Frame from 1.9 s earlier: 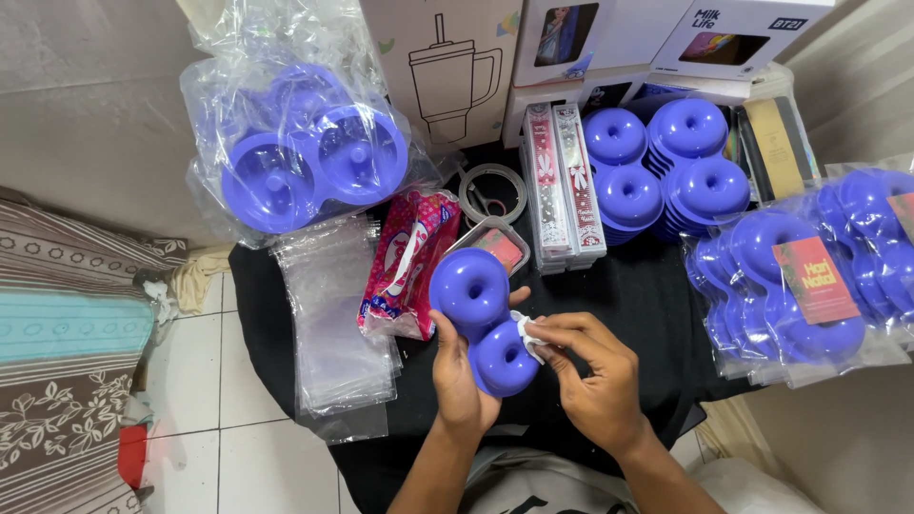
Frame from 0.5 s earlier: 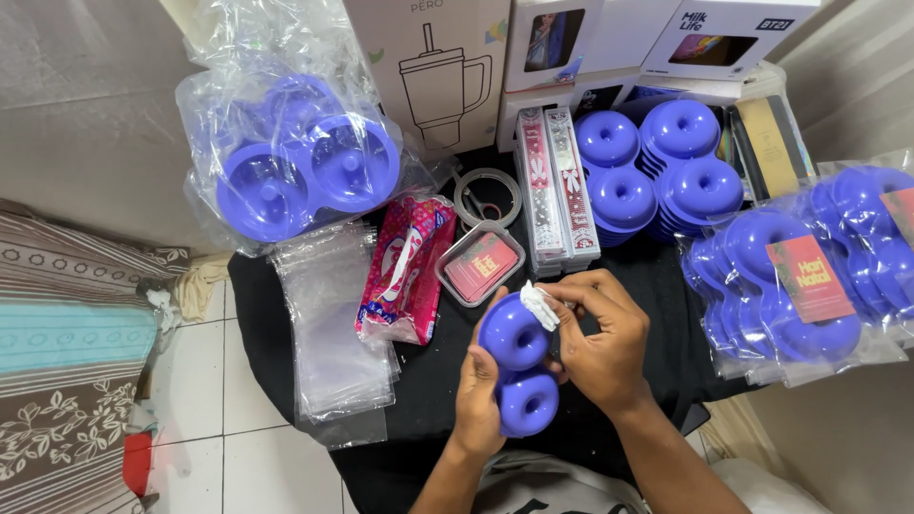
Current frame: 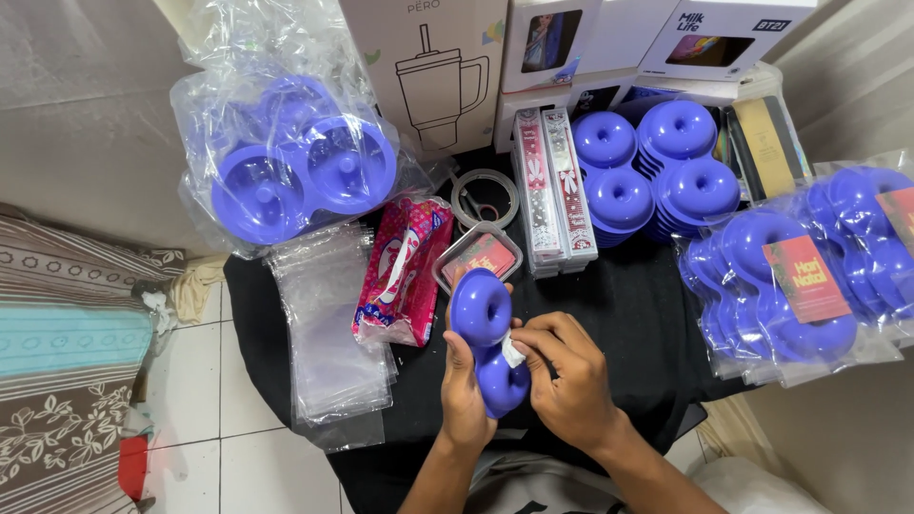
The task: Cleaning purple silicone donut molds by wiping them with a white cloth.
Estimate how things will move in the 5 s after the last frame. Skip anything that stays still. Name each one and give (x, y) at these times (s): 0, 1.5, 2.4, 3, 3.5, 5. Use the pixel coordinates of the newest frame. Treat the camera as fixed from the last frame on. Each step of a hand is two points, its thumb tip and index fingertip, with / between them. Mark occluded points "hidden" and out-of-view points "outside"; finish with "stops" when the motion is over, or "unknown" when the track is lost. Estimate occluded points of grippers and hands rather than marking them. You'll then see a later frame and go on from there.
purple two-ring donut mold: (488, 344) (530, 388) (500, 368) (504, 375) (505, 383) (510, 385)
small crumpled white cloth: (513, 350) (554, 303) (497, 369) (499, 372) (555, 335) (529, 362)
left hand: (447, 334)/(474, 285) (479, 343)/(534, 305) (440, 342)/(488, 298) (446, 343)/(526, 313) (443, 335)/(534, 320) (460, 339)/(532, 325)
right hand: (521, 339)/(512, 339) (551, 311)/(551, 307) (513, 382)/(499, 377) (519, 385)/(502, 386) (577, 362)/(557, 343) (550, 355)/(526, 342)

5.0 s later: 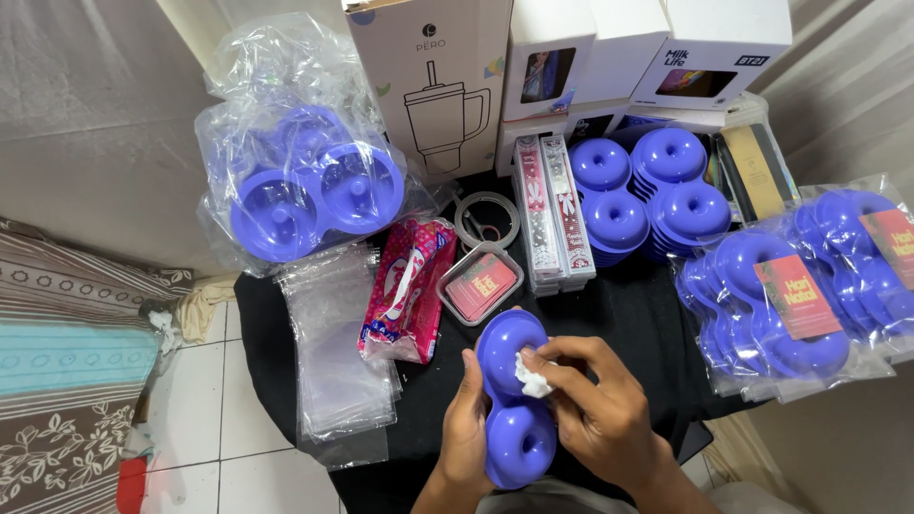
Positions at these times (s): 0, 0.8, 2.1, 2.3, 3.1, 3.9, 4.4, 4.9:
purple two-ring donut mold: (514, 400) (503, 398) (511, 397) (517, 398) (492, 390) (501, 387) (511, 390) (512, 398)
small crumpled white cloth: (533, 376) (522, 357) (533, 361) (537, 358) (553, 348) (545, 346) (529, 340) (505, 361)
left hand: (466, 355)/(535, 342) (461, 359)/(501, 324) (485, 355)/(515, 320) (497, 365)/(518, 324) (438, 349)/(520, 333) (446, 357)/(517, 327) (465, 366)/(502, 323) (472, 349)/(546, 344)
right hand: (553, 369)/(529, 356) (528, 379)/(516, 368) (551, 362)/(538, 356) (571, 383)/(558, 396) (569, 334)/(543, 343) (534, 360)/(566, 349) (538, 346)/(534, 344) (514, 392)/(505, 386)

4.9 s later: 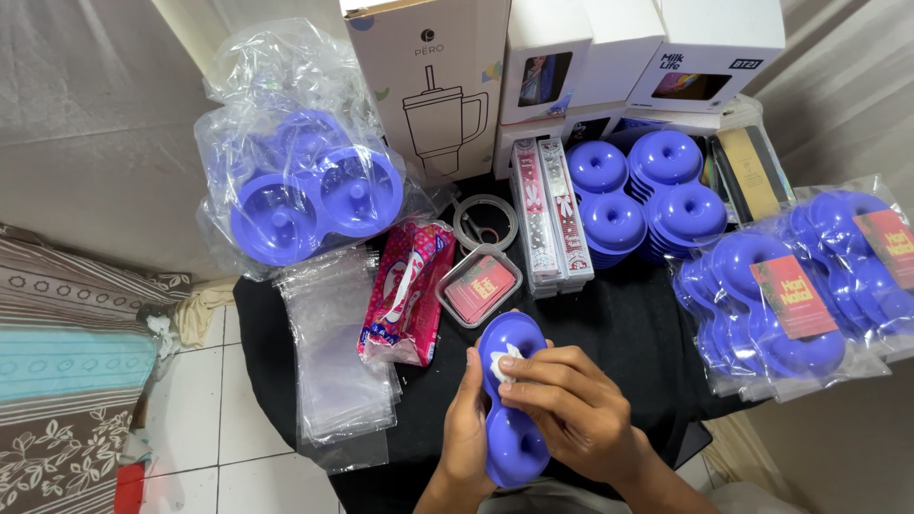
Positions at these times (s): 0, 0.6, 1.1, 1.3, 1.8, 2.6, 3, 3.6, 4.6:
purple two-ring donut mold: (511, 401) (503, 390) (506, 380) (496, 374) (492, 359) (488, 348) (464, 347) (493, 358) (493, 352)
small crumpled white cloth: (504, 364) (528, 363) (529, 368) (538, 345) (493, 386) (490, 381) (509, 419) (535, 364) (556, 370)
left hand: (471, 352)/(545, 347) (450, 347)/(531, 330) (453, 346)/(527, 319) (434, 340)/(521, 312) (441, 332)/(510, 309) (449, 323)/(465, 274) (395, 329)/(476, 313) (429, 325)/(509, 297) (434, 319)/(505, 296)
right hand: (513, 396)/(504, 389) (526, 381)/(529, 361) (512, 384)/(529, 367) (542, 356)/(544, 340) (515, 400)/(493, 389) (511, 400)/(486, 393) (531, 423)/(501, 429) (553, 360)/(537, 367) (588, 376)/(572, 375)

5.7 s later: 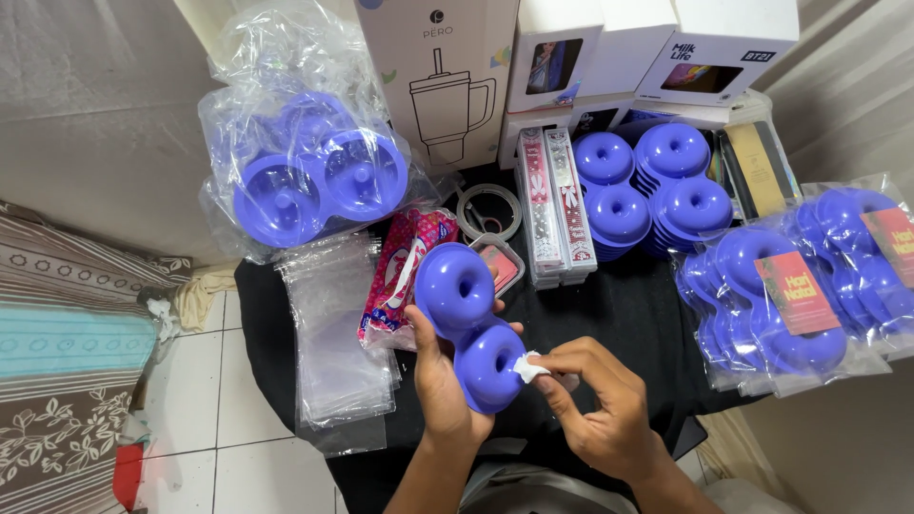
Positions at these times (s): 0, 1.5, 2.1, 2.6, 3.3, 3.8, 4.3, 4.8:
purple two-ring donut mold: (473, 330) (485, 330) (490, 333) (483, 332) (488, 331) (471, 325) (474, 325) (499, 337)
small crumpled white cloth: (530, 367) (518, 364) (529, 348) (533, 387) (536, 347) (519, 382) (514, 384) (534, 362)
left hand: (407, 312)/(486, 294) (426, 312)/(466, 282) (432, 309)/(475, 284) (425, 307)/(492, 299) (429, 306)/(482, 285) (407, 310)/(460, 279) (409, 311)/(455, 282) (456, 323)/(466, 267)
right hand: (538, 378)/(533, 363) (531, 363)/(517, 357) (536, 352)/(537, 349) (545, 380)/(538, 391) (546, 356)/(541, 352) (522, 394)/(523, 386) (523, 393)/(518, 392) (515, 362)/(514, 346)

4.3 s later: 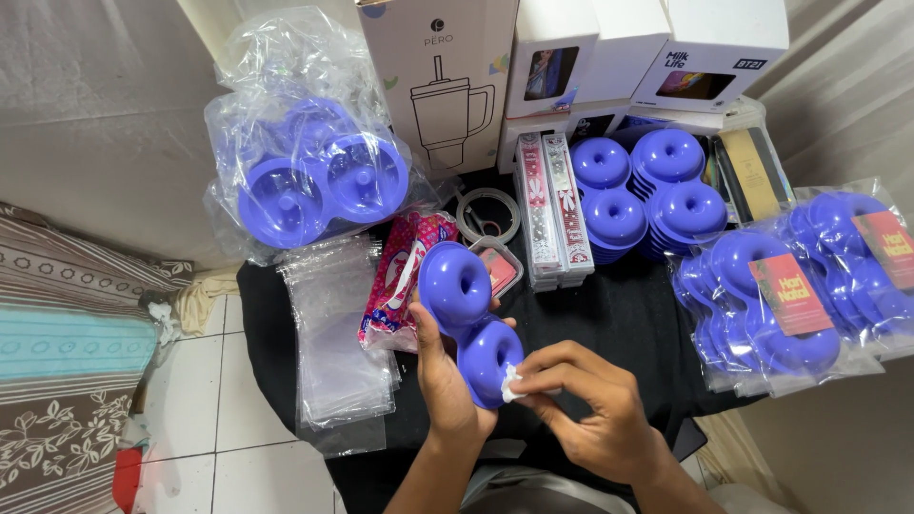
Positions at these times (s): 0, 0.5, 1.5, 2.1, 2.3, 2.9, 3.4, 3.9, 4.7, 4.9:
purple two-ring donut mold: (473, 326) (497, 336) (477, 323) (480, 329) (471, 327) (484, 332) (479, 326) (488, 331) (461, 327) (466, 336)
small crumpled white cloth: (511, 383) (531, 361) (516, 351) (530, 362) (515, 364) (521, 371) (508, 340) (498, 350) (513, 355) (506, 379)
left hand: (409, 312)/(454, 283) (454, 322)/(464, 268) (421, 314)/(448, 269) (432, 324)/(450, 267) (414, 313)/(436, 268) (433, 326)/(452, 269) (417, 302)/(498, 274) (436, 287)/(519, 288) (399, 335)/(471, 292) (421, 374)/(426, 299)
right hand: (520, 391)/(515, 390) (513, 360)/(511, 345) (522, 354)/(518, 340) (512, 360)/(518, 362) (511, 377)/(510, 363) (516, 369)/(517, 371) (542, 331)/(518, 330) (516, 374)/(496, 352) (509, 375)/(516, 364) (500, 390)/(507, 381)

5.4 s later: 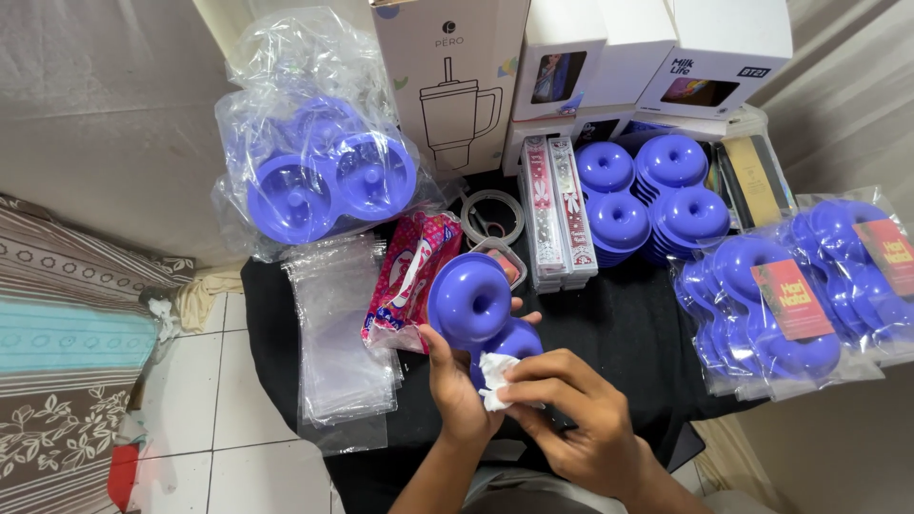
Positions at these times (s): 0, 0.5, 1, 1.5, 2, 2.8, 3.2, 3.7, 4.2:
purple two-ring donut mold: (484, 327) (512, 358) (520, 370) (513, 356) (515, 353) (527, 366) (506, 358) (520, 361) (514, 356)
small crumpled white cloth: (497, 381) (544, 319) (516, 321) (510, 373) (508, 363) (533, 319) (531, 362) (539, 304) (539, 312)
left hand: (419, 332)/(503, 301) (462, 349)/(496, 303) (491, 330)/(532, 307) (461, 311)/(526, 314) (473, 310)/(517, 294) (485, 313)/(547, 309) (459, 306)/(524, 312) (487, 310)/(539, 315) (467, 308)/(534, 300)
right hand: (514, 397)/(511, 388) (553, 333)/(546, 322) (535, 329)/(518, 324) (531, 381)/(519, 375) (527, 363)/(520, 360) (554, 316)/(541, 311) (559, 346)/(536, 352) (547, 313)/(541, 299) (549, 326)/(547, 308)

